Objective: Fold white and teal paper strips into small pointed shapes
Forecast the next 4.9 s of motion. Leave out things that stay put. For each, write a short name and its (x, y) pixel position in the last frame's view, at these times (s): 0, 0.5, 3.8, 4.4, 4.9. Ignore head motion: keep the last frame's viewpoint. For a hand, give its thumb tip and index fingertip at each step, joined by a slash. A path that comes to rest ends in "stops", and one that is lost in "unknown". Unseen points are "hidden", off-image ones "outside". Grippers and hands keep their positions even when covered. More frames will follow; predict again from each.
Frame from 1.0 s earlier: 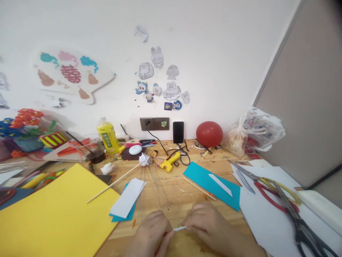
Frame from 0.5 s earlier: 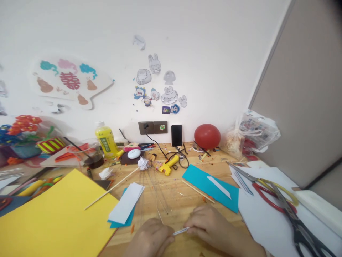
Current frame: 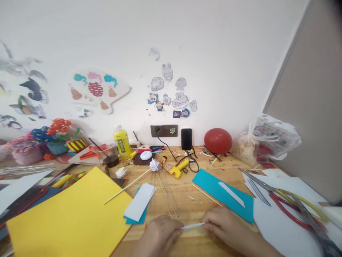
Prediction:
narrow folded white paper strip: (193, 226) (191, 225) (193, 209) (190, 215) (188, 218)
left hand: (179, 229)/(184, 234) (177, 226)/(178, 238) unknown
right hand: (205, 225)/(206, 234) (203, 222)/(207, 231) (203, 212)/(208, 223) (202, 219)/(206, 230) (200, 220)/(204, 230)

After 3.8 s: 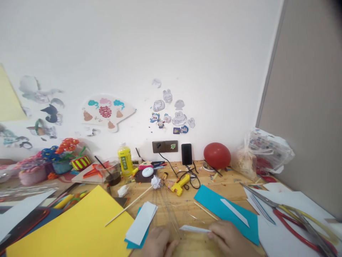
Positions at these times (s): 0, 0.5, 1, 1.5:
narrow folded white paper strip: (197, 230) (194, 237) (192, 240) (219, 196)
wide white paper strip: (141, 223) (141, 223) (141, 223) (148, 212)
right hand: (207, 232)/(214, 246) (207, 241)/(212, 254) (205, 242)/(209, 254) (224, 204)/(222, 202)

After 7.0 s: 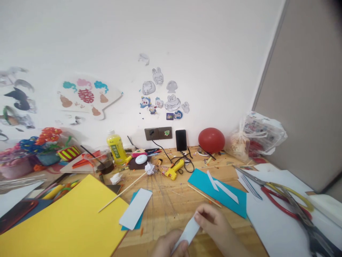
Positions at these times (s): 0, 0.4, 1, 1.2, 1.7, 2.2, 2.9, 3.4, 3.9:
wide white paper strip: (187, 234) (194, 224) (199, 220) (199, 220) (198, 220) (195, 224) (192, 232) (190, 236) (190, 243)
right hand: (194, 217)/(197, 222) (191, 220)/(196, 223) (190, 222)/(193, 227) (190, 224)/(192, 229) (190, 222)/(195, 227) (190, 218)/(195, 228) (192, 215)/(198, 231) (193, 216)/(201, 230) (190, 223)/(198, 238)

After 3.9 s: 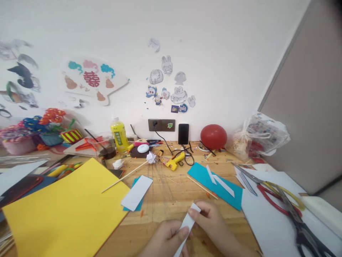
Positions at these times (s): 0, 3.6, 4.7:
wide white paper strip: (186, 227) (179, 201) (182, 205)
right hand: (189, 209)/(194, 223) (181, 224)/(182, 221) (186, 222)/(182, 225)

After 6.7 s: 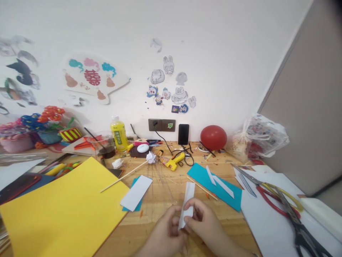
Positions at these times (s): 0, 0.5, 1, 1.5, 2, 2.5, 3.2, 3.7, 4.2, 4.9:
wide white paper strip: (187, 205) (185, 206) (191, 212) (182, 226) (190, 235) (189, 236) (194, 241) (192, 239) stops
left hand: (195, 233)/(187, 217) (192, 226)/(186, 219) (185, 218)/(181, 223) (181, 213)/(176, 217) (186, 219)/(178, 229) (185, 216)/(180, 228) stops
right hand: (189, 221)/(186, 212) (185, 219)/(186, 214) (201, 192)/(202, 183) (188, 223)/(190, 227) (188, 218)/(186, 219) (190, 221)/(181, 223) (185, 220)/(185, 222) (184, 215)/(187, 223) (184, 218)/(187, 227) (186, 217)/(185, 226)

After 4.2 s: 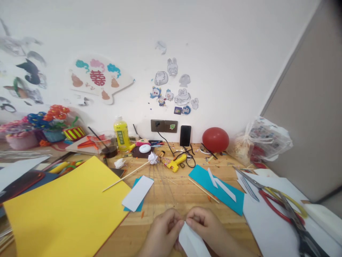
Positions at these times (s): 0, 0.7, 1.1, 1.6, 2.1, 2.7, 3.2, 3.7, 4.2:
wide white paper strip: (193, 243) (192, 243) (188, 243) (187, 238) (187, 237) (182, 209) (184, 204) stops
right hand: (185, 220)/(188, 229) (187, 219)/(186, 228) (189, 221)/(186, 220) (190, 220)/(181, 211) (190, 219)/(182, 213) (191, 226)/(179, 227) (187, 224)/(184, 228) (185, 222)/(187, 226) (186, 221)/(187, 223)

